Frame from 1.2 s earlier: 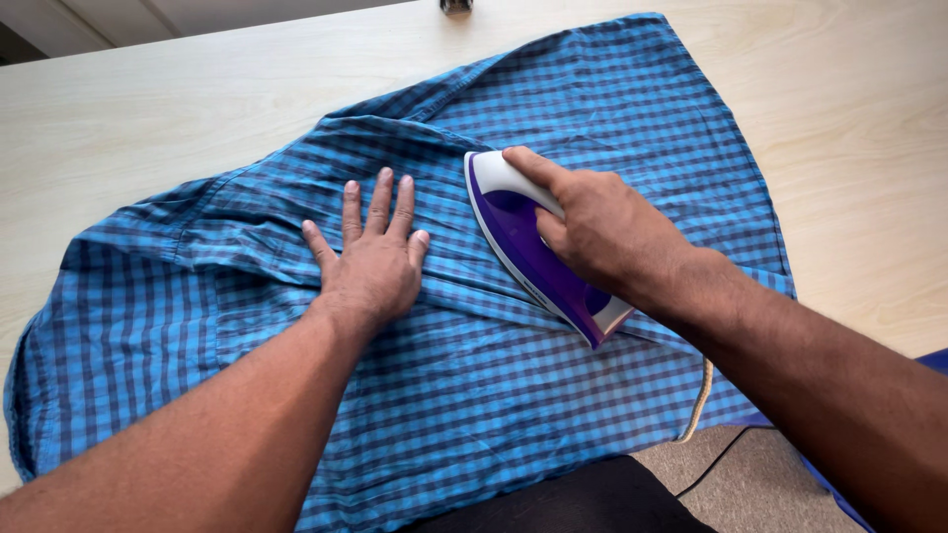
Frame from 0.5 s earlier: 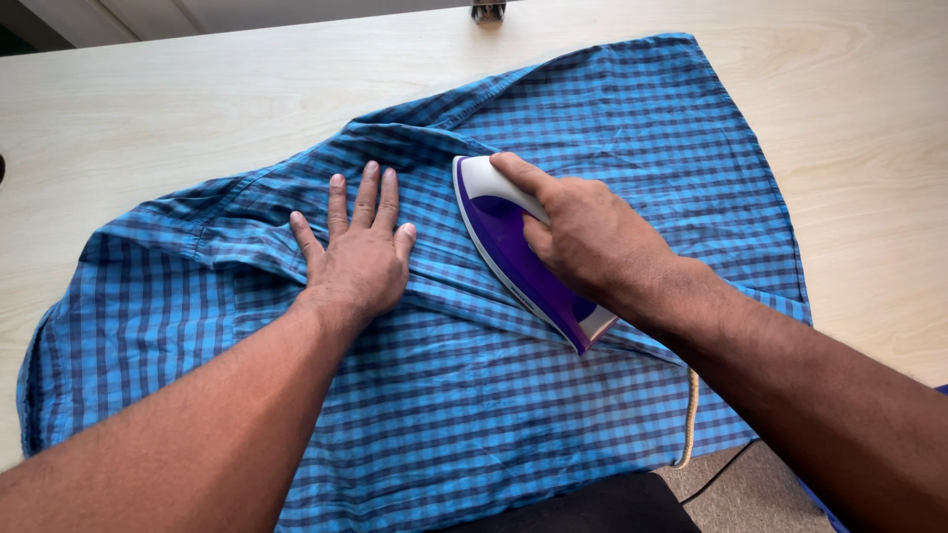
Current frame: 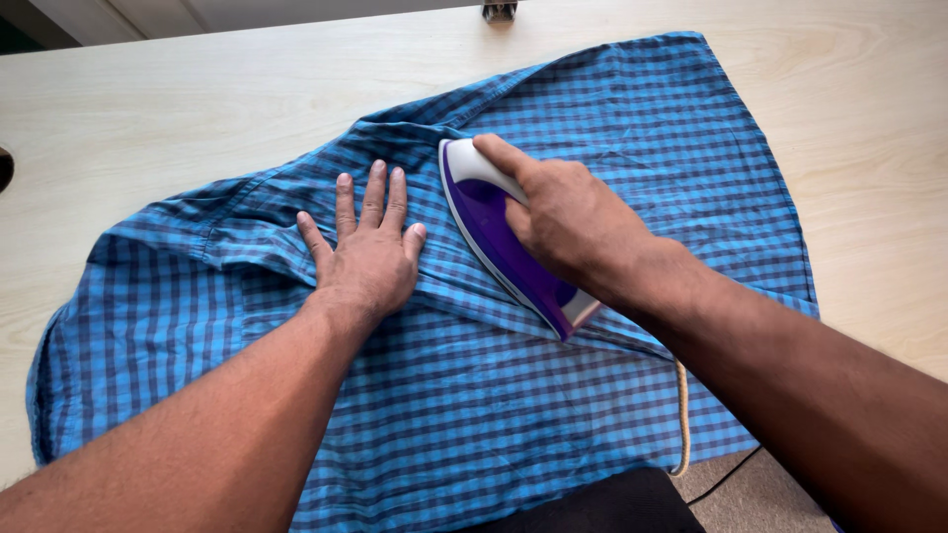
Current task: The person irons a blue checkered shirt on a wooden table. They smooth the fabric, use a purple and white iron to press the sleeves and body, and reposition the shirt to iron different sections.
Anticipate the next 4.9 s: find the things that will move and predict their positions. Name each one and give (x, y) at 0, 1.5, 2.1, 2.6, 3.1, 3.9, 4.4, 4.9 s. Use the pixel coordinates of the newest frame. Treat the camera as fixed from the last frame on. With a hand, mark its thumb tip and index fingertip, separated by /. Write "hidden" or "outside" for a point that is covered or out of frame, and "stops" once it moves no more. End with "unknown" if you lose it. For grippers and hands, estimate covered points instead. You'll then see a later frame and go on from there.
left hand: (419, 227)/(398, 172) (335, 261)/(284, 214) (326, 274)/(272, 227) (337, 281)/(248, 233) (350, 295)/(228, 234) (359, 309)/(217, 238) stops
right hand: (513, 200)/(490, 131) (471, 259)/(432, 191) (425, 265)/(379, 201) (378, 244)/(327, 180) (343, 234)/(289, 179) (322, 226)/(260, 188) (352, 220)/(295, 166) (388, 200)/(354, 142)

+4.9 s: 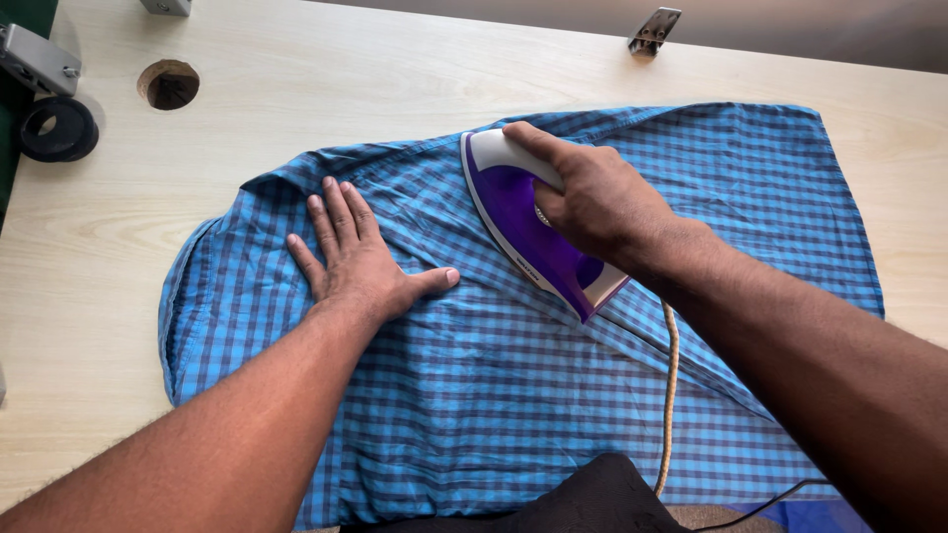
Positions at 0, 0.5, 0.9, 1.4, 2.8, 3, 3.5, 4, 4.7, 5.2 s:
left hand: (459, 282)/(348, 185) (459, 283)/(345, 186) (459, 279)/(346, 183) (456, 273)/(349, 180) (493, 279)/(441, 188) (578, 303)/(557, 233) (592, 312)/(567, 247) (608, 325)/(600, 266) stops
right hand: (539, 187)/(517, 126) (535, 215)/(509, 150) (568, 234)/(555, 169) (653, 269)/(654, 208) (804, 372)/(814, 311) (749, 348)/(754, 286) (802, 386)/(811, 324) (856, 423)/(864, 361) (905, 473)/(916, 404) (934, 499)/(947, 433)

